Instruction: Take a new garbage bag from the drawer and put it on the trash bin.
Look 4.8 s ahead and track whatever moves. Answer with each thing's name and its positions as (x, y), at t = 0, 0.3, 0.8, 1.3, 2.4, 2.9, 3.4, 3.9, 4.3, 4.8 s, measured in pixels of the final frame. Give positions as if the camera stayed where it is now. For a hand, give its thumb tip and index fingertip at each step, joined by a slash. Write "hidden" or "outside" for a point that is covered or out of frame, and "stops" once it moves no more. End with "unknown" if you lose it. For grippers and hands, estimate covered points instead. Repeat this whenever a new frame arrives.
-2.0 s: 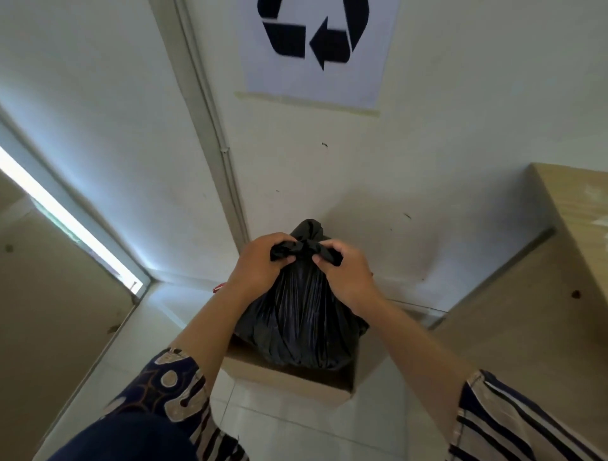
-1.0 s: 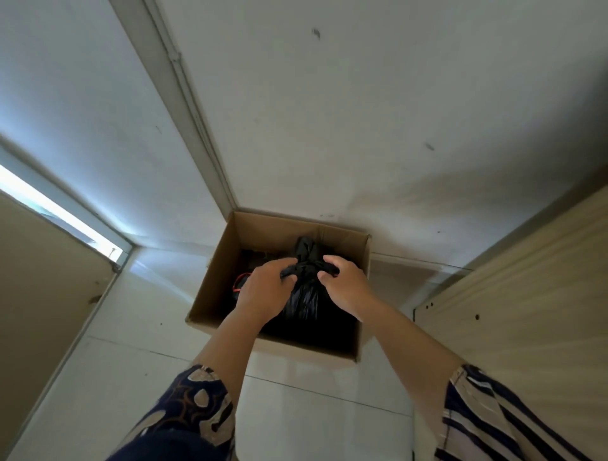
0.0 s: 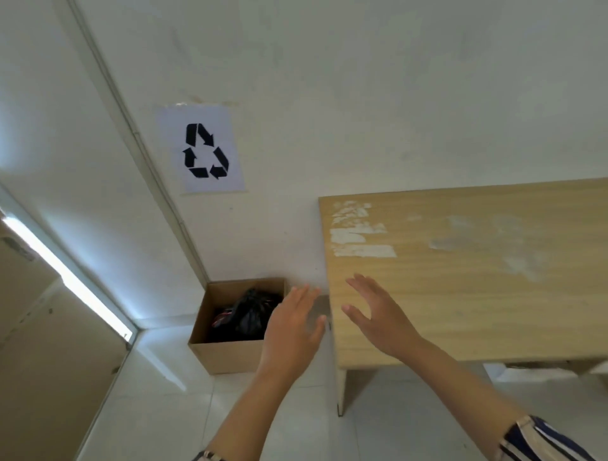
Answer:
left hand: (328, 308)/(318, 279) (452, 335)/(437, 301) outside/(599, 302) outside outside outside outside outside outside outside
right hand: (343, 302)/(344, 275) (476, 335)/(468, 303) outside outside outside outside outside outside outside outside

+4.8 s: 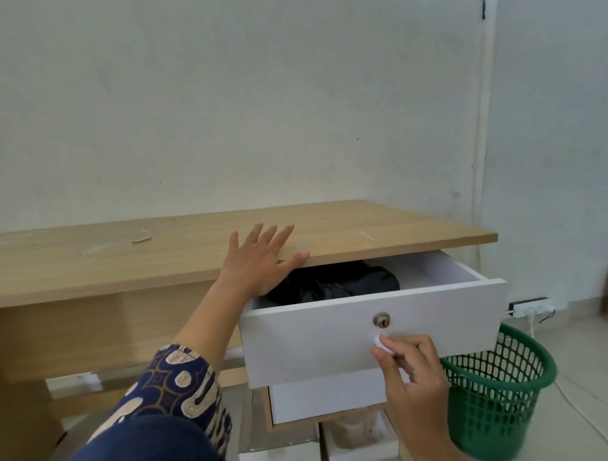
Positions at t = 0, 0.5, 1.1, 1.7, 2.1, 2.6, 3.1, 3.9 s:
white drawer with lock and knob: (372, 331) (374, 339) (374, 339) (373, 340) (373, 340) (373, 338) (359, 305) (343, 285)
new black garbage bag: (334, 282) (334, 282) (340, 285) (336, 277) (356, 288) (349, 282) (293, 157) (306, 221)
left hand: (304, 251)/(291, 221) (316, 280)/(315, 247) (316, 316)/(329, 297) (306, 251)/(315, 253) (322, 272)/(353, 256) (324, 291)/(327, 260) (249, 146)/(253, 120) (308, 251)/(304, 222)
right hand: (381, 347)/(372, 335) (382, 359)/(373, 350) (371, 351)/(388, 321) (377, 364)/(384, 322) (377, 361)/(382, 323) (374, 368)/(382, 329) (356, 322)/(364, 292) (345, 286)/(351, 280)

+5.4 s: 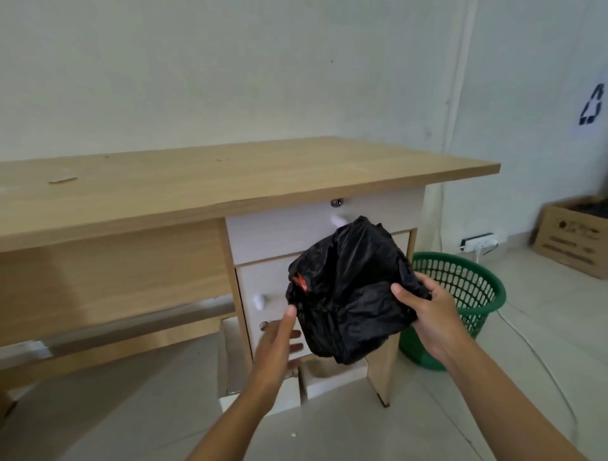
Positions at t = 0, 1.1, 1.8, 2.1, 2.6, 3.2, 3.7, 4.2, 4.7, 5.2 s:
new black garbage bag: (353, 290) (491, 241) (468, 236) (457, 238) (471, 259) (468, 260) (468, 256) (452, 266) (447, 265) (441, 271)
left hand: (294, 304)/(301, 316) (489, 238)/(467, 234) (461, 229)/(441, 222) (438, 242)/(426, 235) (457, 252)/(460, 247) (443, 244)/(444, 239) (434, 243)/(444, 231) (407, 253)/(418, 250) (410, 255)/(402, 241) (408, 259)/(395, 243)
right hand: (390, 288)/(395, 272) (497, 222)/(491, 213) (486, 214)/(476, 208) (478, 218)/(471, 217) (472, 224)/(469, 222) (490, 226)/(481, 226) (488, 227)/(477, 215) (463, 238)/(454, 228) (455, 238)/(444, 229) (445, 242)/(440, 235)

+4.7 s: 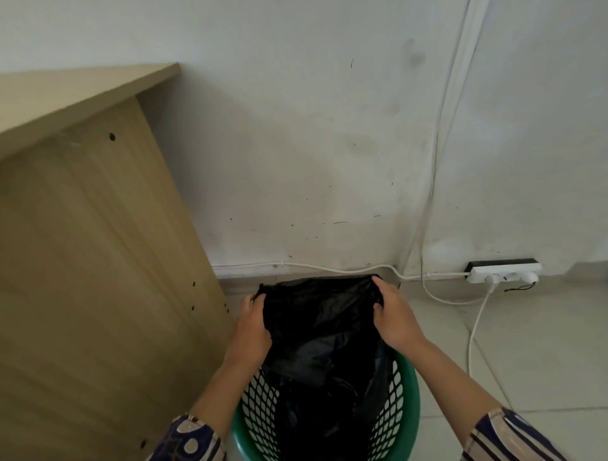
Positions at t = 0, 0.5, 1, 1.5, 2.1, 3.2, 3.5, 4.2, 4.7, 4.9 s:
new black garbage bag: (325, 359) (324, 358) (320, 357) (320, 355) (322, 368) (324, 383) (322, 386) (331, 384) (334, 402) (331, 411)
left hand: (260, 322)/(268, 288) (274, 319)/(268, 283) (279, 321)/(262, 302) (270, 323)/(263, 303) (260, 424)/(272, 391) (275, 385)/(281, 368) (289, 431)/(282, 396) (296, 415)/(300, 393) outside outside
right hand: (377, 302)/(372, 274) (366, 298)/(373, 277) (354, 304)/(365, 299) (356, 308)/(364, 303) (357, 353)/(367, 359) (430, 389)/(401, 380) (371, 419)/(378, 383) (420, 370)/(424, 384) outside/(388, 447) outside/(397, 446)

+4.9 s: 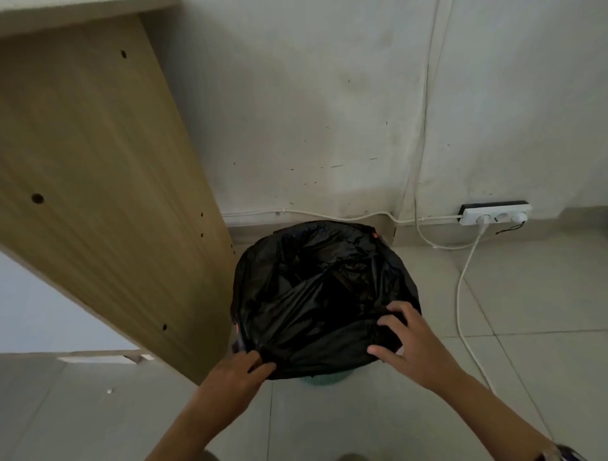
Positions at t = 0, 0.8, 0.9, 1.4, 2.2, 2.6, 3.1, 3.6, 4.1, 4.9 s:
new black garbage bag: (321, 298) (323, 300) (323, 300) (323, 305) (324, 297) (326, 296) (325, 298) (320, 299) (319, 311) (315, 314)
left hand: (263, 370)/(272, 367) (238, 287)/(235, 278) (227, 288)/(228, 281) (227, 294)/(237, 293) (254, 228)/(263, 246) (269, 230)/(271, 254) (263, 252)/(250, 239) (241, 289)/(224, 273) (268, 368)/(248, 342) (321, 396)/(301, 374)
right hand: (368, 343)/(378, 326) (390, 258)/(389, 245) (402, 255)/(396, 244) (406, 272)/(394, 262) (363, 216)/(354, 239) (360, 223)/(366, 242) (378, 240)/(380, 238) (398, 279)/(404, 263) (398, 349)/(402, 329) (352, 385)/(360, 358)

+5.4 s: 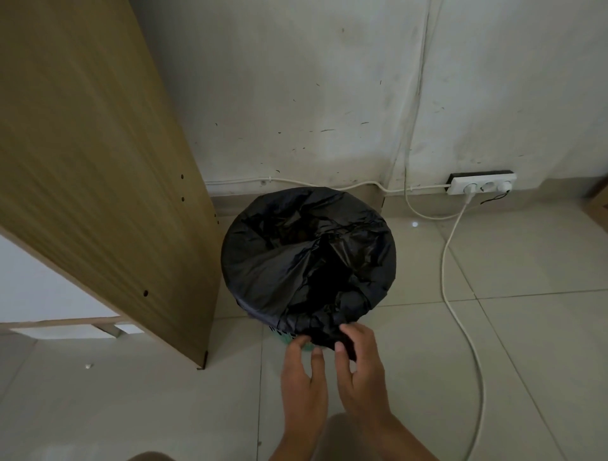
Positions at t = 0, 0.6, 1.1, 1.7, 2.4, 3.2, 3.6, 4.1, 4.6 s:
new black garbage bag: (309, 266) (308, 261) (308, 261) (308, 262) (309, 261) (311, 257) (310, 253) (308, 249) (307, 249)
left hand: (314, 342)/(313, 328) (313, 343)/(322, 324) (318, 342)/(331, 333) (322, 342)/(327, 334) (330, 336)/(337, 337) (313, 326)/(327, 333) (339, 313)/(332, 310) (337, 297)/(338, 302) (340, 304)/(339, 297)
right hand: (334, 339)/(336, 325) (322, 342)/(322, 330) (336, 329)/(342, 329) (340, 337)/(330, 332) (334, 328)/(338, 336) (338, 330)/(337, 331) (339, 322)/(333, 319) (336, 318)/(337, 307) (338, 311)/(336, 302)

